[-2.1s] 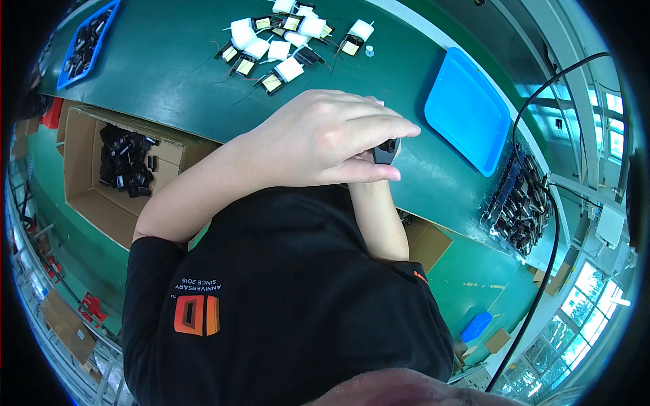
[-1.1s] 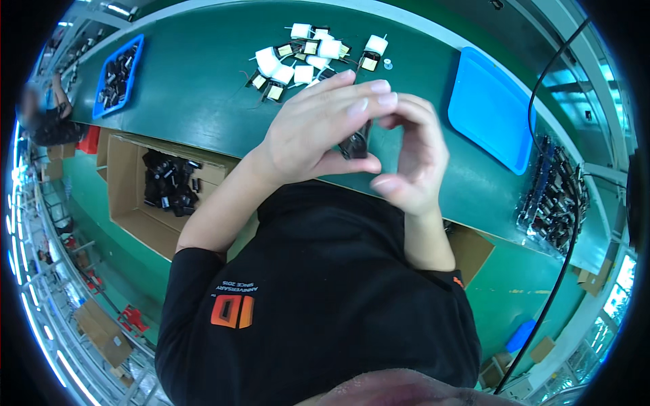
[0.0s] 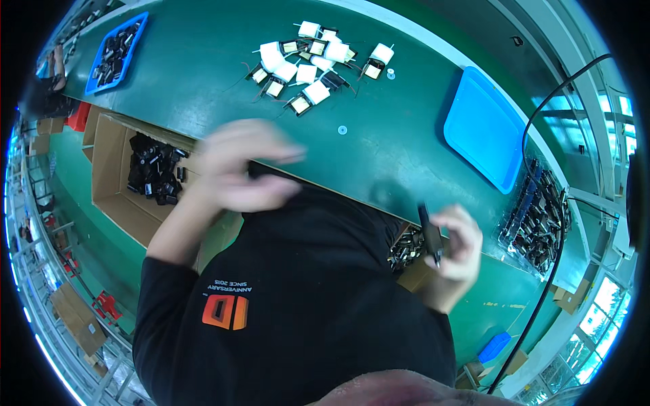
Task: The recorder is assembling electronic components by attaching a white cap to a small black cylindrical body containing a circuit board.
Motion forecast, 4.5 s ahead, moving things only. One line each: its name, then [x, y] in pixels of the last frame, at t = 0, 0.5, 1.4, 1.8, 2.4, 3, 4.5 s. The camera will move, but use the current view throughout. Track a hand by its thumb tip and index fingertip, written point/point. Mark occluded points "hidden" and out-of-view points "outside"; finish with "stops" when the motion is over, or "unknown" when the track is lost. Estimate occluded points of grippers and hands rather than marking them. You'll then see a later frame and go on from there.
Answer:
white-topped battery core: [378, 61] [378, 61] [429, 67] [397, 124] [400, 151] [393, 143] hidden
dark translucent shell: hidden hidden [147, 144] [274, 102] [349, 138] [354, 138] [416, 168]
left hand: [274, 183]/[281, 144] [208, 211]/[206, 200] [155, 151]/[149, 117] [269, 123]/[278, 88] [336, 154]/[361, 123] [349, 158]/[369, 127] [398, 181]/[429, 147]
right hand: [429, 263]/[432, 219] [410, 118]/[417, 114] [429, 72]/[431, 55] [379, 138]/[398, 109] [382, 165]/[393, 136] [383, 151]/[389, 125] [425, 151]/[406, 125]

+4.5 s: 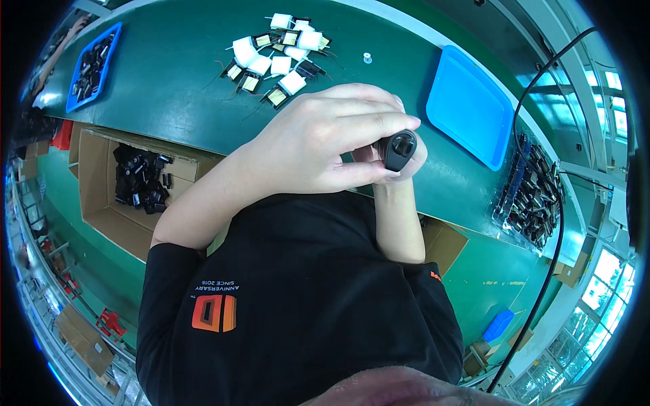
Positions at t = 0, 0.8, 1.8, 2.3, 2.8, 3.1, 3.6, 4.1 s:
white-topped battery core: hidden [385, 94] [391, 100] [380, 104] [446, 18] [432, 7] hidden hidden
dark translucent shell: [400, 148] [407, 133] [409, 134] [395, 130] [433, 17] [424, 9] [450, 192] hidden
left hand: [383, 163]/[411, 124] [384, 178]/[390, 44] [396, 167]/[405, 59] [387, 160]/[397, 72] [115, 170]/[118, 165] [184, 200]/[166, 198] [164, 202]/[157, 201] [144, 192]/[140, 186]
right hand: [408, 130]/[386, 105] [403, 165]/[392, 83] [405, 162]/[406, 92] [383, 159]/[395, 96] [424, 22]/[438, 11] [419, 10]/[431, 5] [454, 194]/[449, 180] [337, 66]/[337, 42]

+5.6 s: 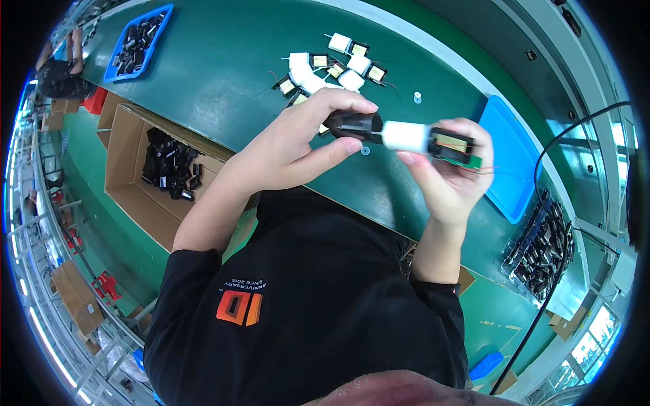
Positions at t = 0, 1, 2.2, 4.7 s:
dark translucent shell: [354, 125] [388, 143] [428, 181] hidden
left hand: [354, 144]/[368, 107] [387, 175]/[404, 113] [417, 197]/[443, 163] [233, 198]/[217, 186]
right hand: [403, 157]/[446, 122] [421, 155]/[423, 128] [432, 159]/[430, 138] [437, 18]/[453, 29]

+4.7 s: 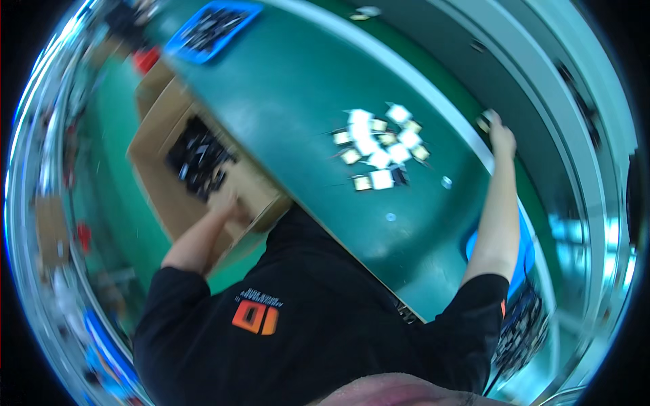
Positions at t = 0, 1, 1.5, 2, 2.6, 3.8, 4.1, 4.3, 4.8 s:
white-topped battery core: [486, 121] [460, 224] [424, 234] [438, 245] [434, 238] [435, 252] [435, 259] hidden hidden
dark translucent shell: hidden [194, 134] [373, 199] [402, 223] [407, 221] [419, 250] [419, 258] [435, 276] [439, 272]
left hand: [245, 211]/[233, 194] [206, 136]/[195, 126] [362, 216]/[384, 176] [390, 236]/[417, 212] [397, 232]/[419, 210] [404, 263]/[437, 242] [413, 275]/[446, 255] [426, 290]/[458, 269] [431, 288]/[457, 265]
right hand: [486, 112]/[495, 125] [451, 229]/[470, 213] [410, 238]/[431, 220] [423, 249]/[437, 234] [418, 240]/[430, 227] [434, 254]/[440, 240] [439, 261]/[441, 247] [443, 245]/[439, 235] [449, 241]/[445, 237]

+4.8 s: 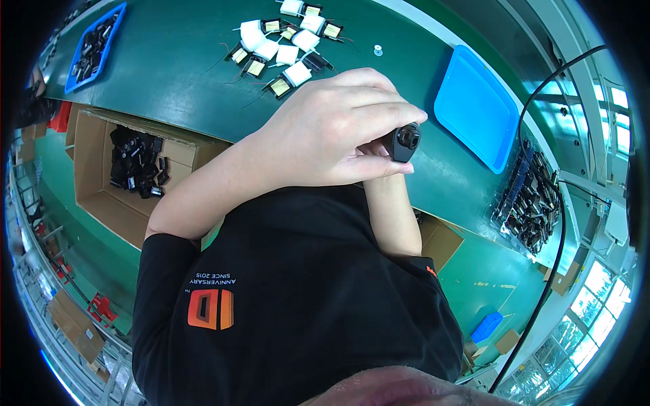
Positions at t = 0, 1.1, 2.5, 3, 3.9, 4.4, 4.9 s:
dark translucent shell: [403, 141] [399, 127] [395, 134] [393, 132] [393, 130] [368, 123] [352, 110]
left hand: [401, 163]/[417, 118] [397, 152]/[410, 108] [388, 151]/[410, 113] [389, 154]/[409, 112] [389, 147]/[404, 110] [371, 147]/[391, 102] [365, 145]/[362, 34]
right hand: [400, 103]/[393, 100] [395, 102]/[393, 104] [397, 108]/[393, 104] [395, 107]/[391, 105] [390, 105]/[382, 105] [405, 120]/[386, 82] [336, 146]/[370, 72]

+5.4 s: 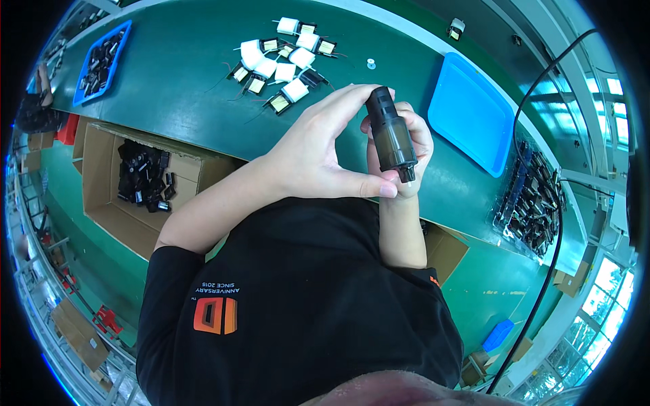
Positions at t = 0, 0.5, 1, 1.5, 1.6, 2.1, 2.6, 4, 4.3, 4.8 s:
white-topped battery core: [382, 106] [379, 122] [388, 160] hidden hidden hidden hidden hidden hidden hidden
dark translucent shell: [394, 148] [417, 145] [423, 171] hidden hidden hidden hidden hidden hidden hidden
white-topped battery core: [456, 28] [456, 28] [456, 28] [456, 28] [456, 28] [463, 18] [336, 34] stops
white-topped battery core: hidden hidden hidden outside outside outside outside [382, 96] [379, 90] [378, 102]
dark translucent shell: hidden hidden hidden hidden hidden [188, 186] [164, 169] [322, 102] [325, 101] [330, 106]
left hand: [385, 202]/[391, 93] [380, 145]/[395, 102] [358, 170]/[381, 146] [144, 168]/[150, 171] [168, 175]/[162, 174] [192, 189]/[181, 180] [169, 180]/[168, 160] [317, 117]/[329, 82] [321, 117]/[333, 86] [330, 123]/[339, 86]
right hand: [383, 186]/[391, 109] [452, 162]/[403, 106] [396, 188]/[413, 161] [447, 211]/[446, 206] [472, 125]/[471, 121] [466, 33]/[467, 24] outside [359, 121]/[386, 87] [356, 115]/[378, 83] [370, 115]/[373, 86]

